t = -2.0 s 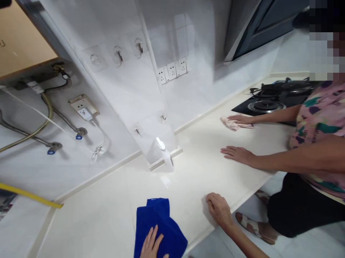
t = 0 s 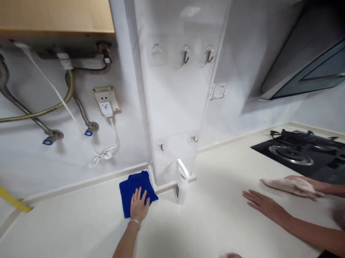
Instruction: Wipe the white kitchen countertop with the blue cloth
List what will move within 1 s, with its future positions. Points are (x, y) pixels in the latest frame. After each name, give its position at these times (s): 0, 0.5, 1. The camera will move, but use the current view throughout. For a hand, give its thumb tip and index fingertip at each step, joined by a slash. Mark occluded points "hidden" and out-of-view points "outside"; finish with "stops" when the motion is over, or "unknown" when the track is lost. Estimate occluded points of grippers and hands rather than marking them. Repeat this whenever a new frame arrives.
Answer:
blue cloth: (137, 192) (147, 246) outside
left hand: (147, 198)/(146, 190) outside/(158, 243) outside/(157, 241)

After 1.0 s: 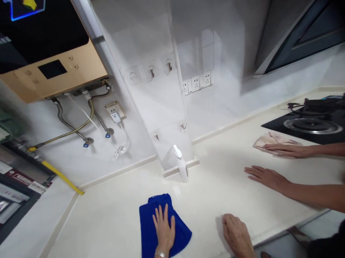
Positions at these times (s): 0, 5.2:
blue cloth: (162, 226) (178, 208)
left hand: (170, 218)/(165, 206) (189, 220)/(186, 205)

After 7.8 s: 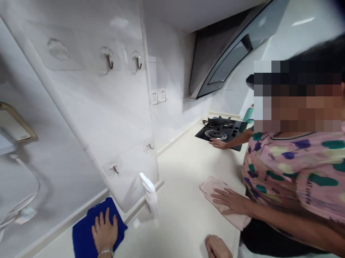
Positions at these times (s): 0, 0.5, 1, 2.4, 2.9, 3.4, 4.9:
blue cloth: (98, 229) outside outside hidden hidden hidden hidden

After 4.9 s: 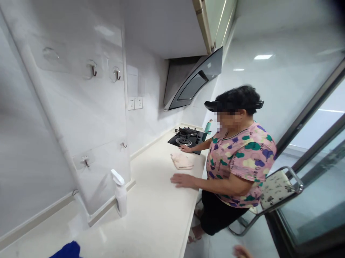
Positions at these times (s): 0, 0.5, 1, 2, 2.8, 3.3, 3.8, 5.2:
blue cloth: hidden hidden outside (56, 236) (54, 250) outside (101, 244) hidden

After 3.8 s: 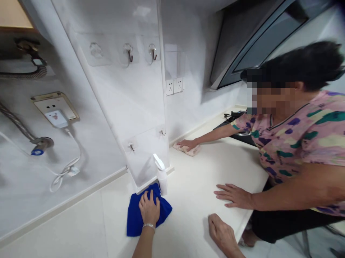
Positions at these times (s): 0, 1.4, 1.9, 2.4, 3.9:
blue cloth: (147, 210) hidden hidden hidden outside
right hand: (212, 221)/(211, 226) (212, 229)/(208, 227) (229, 190)/(221, 186) (214, 229)/(214, 234) (219, 229)/(214, 214)

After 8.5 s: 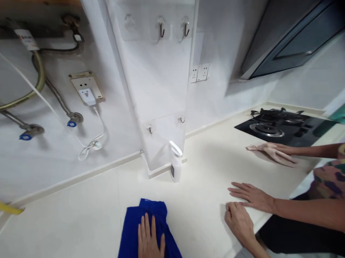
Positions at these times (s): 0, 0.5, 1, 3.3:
blue cloth: (148, 229) (136, 195) (135, 188) (138, 190)
left hand: (156, 232)/(151, 215) (145, 187)/(140, 179) (143, 180)/(140, 173) (145, 185)/(139, 179)
right hand: (230, 210)/(229, 212) (230, 210)/(228, 211) (194, 192)/(196, 182) (196, 207)/(188, 197)

